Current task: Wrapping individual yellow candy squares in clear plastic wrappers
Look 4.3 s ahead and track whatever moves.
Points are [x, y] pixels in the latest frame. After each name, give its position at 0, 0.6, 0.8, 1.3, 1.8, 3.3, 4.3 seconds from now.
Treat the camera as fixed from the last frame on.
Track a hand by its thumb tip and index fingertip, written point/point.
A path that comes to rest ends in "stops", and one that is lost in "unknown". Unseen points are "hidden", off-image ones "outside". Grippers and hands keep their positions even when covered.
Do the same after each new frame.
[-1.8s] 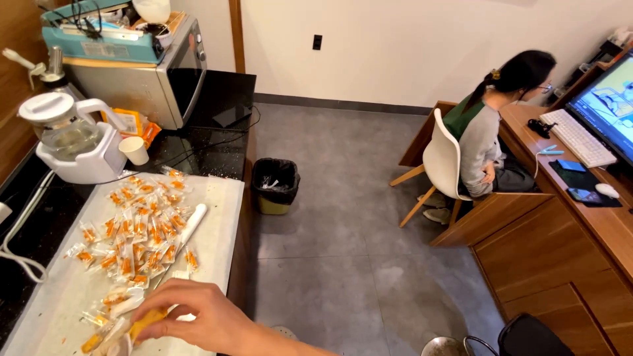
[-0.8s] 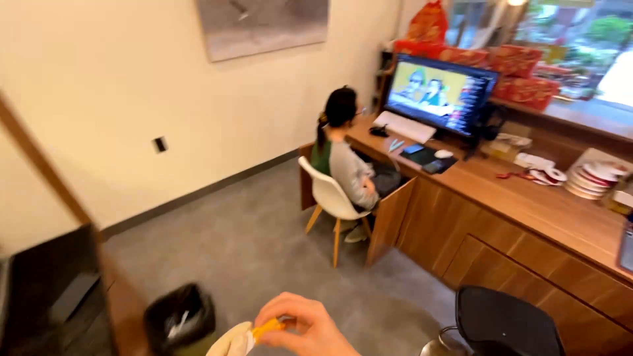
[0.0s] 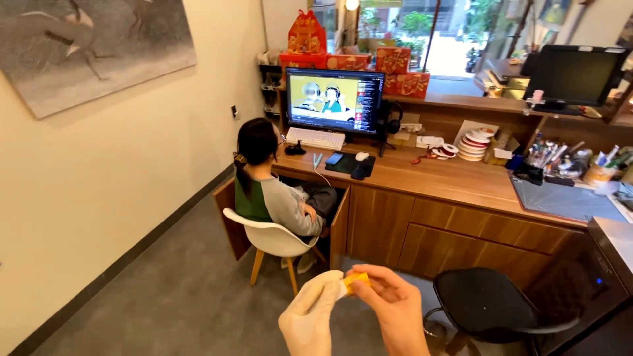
yellow candy piece: [356, 281] [360, 280] [345, 276] [340, 274] [343, 292] [407, 296] [360, 286]
clear plastic wrapper: [341, 289] [345, 285] [333, 277] [325, 285] [341, 292] [409, 296] [364, 280]
left hand: [337, 283]/[337, 274] [341, 279]/[344, 273] [329, 272]/[334, 268] [339, 291]/[324, 261] [353, 295]/[342, 271] [424, 307]/[412, 277] [373, 292]/[365, 295]
right hand: [355, 281]/[354, 270] [354, 284]/[357, 267] [356, 277]/[346, 267] [349, 276]/[357, 260] [378, 274]/[366, 258] [453, 277]/[442, 258] [387, 270]/[383, 248]

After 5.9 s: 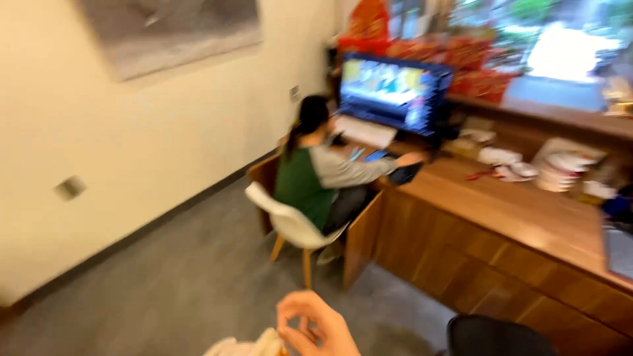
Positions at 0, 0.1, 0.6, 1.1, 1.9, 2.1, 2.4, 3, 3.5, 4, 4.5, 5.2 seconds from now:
yellow candy piece: [283, 350] outside hidden hidden hidden hidden hidden hidden hidden hidden hidden hidden
clear plastic wrapper: [281, 347] outside hidden hidden hidden hidden hidden hidden hidden hidden hidden hidden
left hand: outside/[248, 337] outside unknown
right hand: [279, 328]/[281, 316] outside outside outside unknown

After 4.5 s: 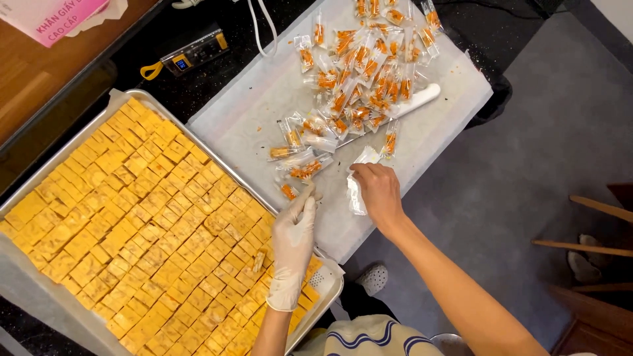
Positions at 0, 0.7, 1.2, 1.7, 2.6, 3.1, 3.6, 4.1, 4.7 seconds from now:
clear plastic wrapper: [356, 180] [400, 185] [381, 345] [334, 332] [250, 311] [252, 332] [239, 309] [236, 321] [230, 320]
yellow candy piece: hidden hidden hidden hidden hidden hidden [313, 289] [309, 301] [261, 293]
left hand: [311, 201]/[314, 184] [385, 186]/[370, 180] [380, 280]/[354, 271] [336, 297]/[329, 273] [255, 309]/[246, 297] [247, 333]/[241, 324] [236, 310]/[231, 305] [234, 320]/[232, 314] [226, 318]/[226, 313]
right hand: [354, 174]/[351, 170] [413, 182]/[427, 154] outside [350, 325]/[328, 313] [253, 305]/[236, 278] [247, 337]/[228, 284] [316, 303]/[317, 283] [308, 291]/[308, 280] [266, 304]/[272, 277]

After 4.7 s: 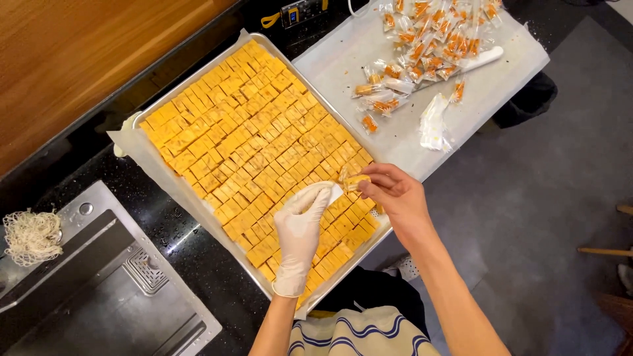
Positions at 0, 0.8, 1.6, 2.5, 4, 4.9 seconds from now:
clear plastic wrapper: [334, 193] [347, 189] [355, 189] [347, 200] [363, 40] [363, 40]
yellow candy piece: [357, 180] [360, 184] [353, 193] [347, 211] [366, 42] [366, 42]
left hand: [330, 191]/[331, 187] [344, 186]/[348, 181] [361, 201]/[358, 181] [354, 202]/[347, 191] [318, 193]/[324, 188] [370, 158]/[371, 146]
right hand: [363, 185]/[366, 168] [353, 190]/[358, 173] [363, 186]/[373, 161] [357, 196]/[366, 159] [423, 136]/[429, 125] [437, 107]/[429, 108]

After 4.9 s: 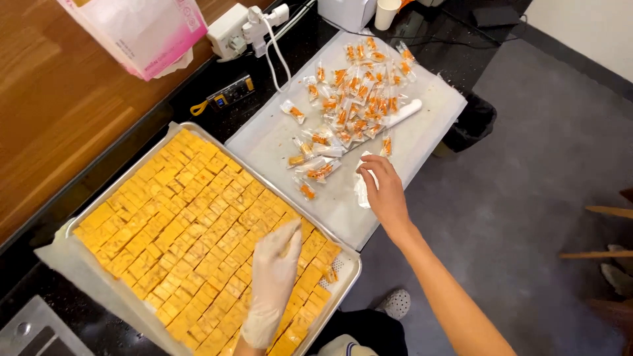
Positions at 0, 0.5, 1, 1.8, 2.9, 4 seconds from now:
clear plastic wrapper: [363, 170] [294, 259] [275, 293] [283, 289] [273, 294] [266, 285]
left hand: [300, 237]/[301, 223] [300, 251]/[296, 245] [300, 274]/[287, 269] [300, 295]/[295, 278] [277, 287]/[274, 282] [265, 281]/[264, 277]
right hand: [364, 169]/[358, 170] [307, 243]/[294, 227] [280, 290]/[262, 274] [282, 291]/[277, 255] [273, 306]/[266, 272] [297, 275]/[308, 250]

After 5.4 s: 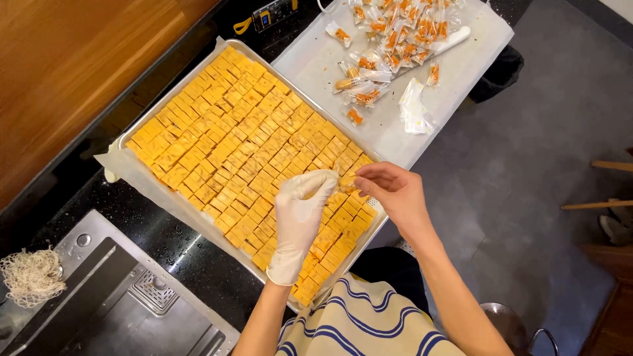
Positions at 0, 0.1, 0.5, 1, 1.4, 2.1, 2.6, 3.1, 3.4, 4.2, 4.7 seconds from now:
clear plastic wrapper: [338, 188] [339, 189] [339, 188] [347, 184] [355, 187] [348, 182] [333, 181] hidden hidden hidden hidden
yellow candy piece: [348, 182] [347, 183] [346, 182] [346, 184] [352, 187] [345, 186] [329, 187] hidden hidden hidden hidden
clear plastic wrapper: hidden hidden hidden hidden hidden hidden hidden hidden hidden [396, 113] [352, 161]
left hand: [336, 182]/[335, 179] [338, 185]/[338, 185] [340, 181]/[341, 180] [354, 195]/[341, 177] [365, 195]/[350, 161] [366, 195]/[350, 170] [335, 170]/[331, 170] [299, 154]/[304, 152] [302, 160]/[308, 160] [345, 145]/[346, 143] [353, 152]/[348, 158]
right hand: [356, 183]/[358, 170] [354, 183]/[357, 171] [343, 186]/[350, 171] [367, 170]/[366, 163] [368, 174]/[368, 159] [361, 181]/[367, 154] [344, 175]/[344, 148] [393, 102]/[401, 89] [400, 112]/[408, 91] [407, 105]/[403, 108] [386, 179]/[379, 166]

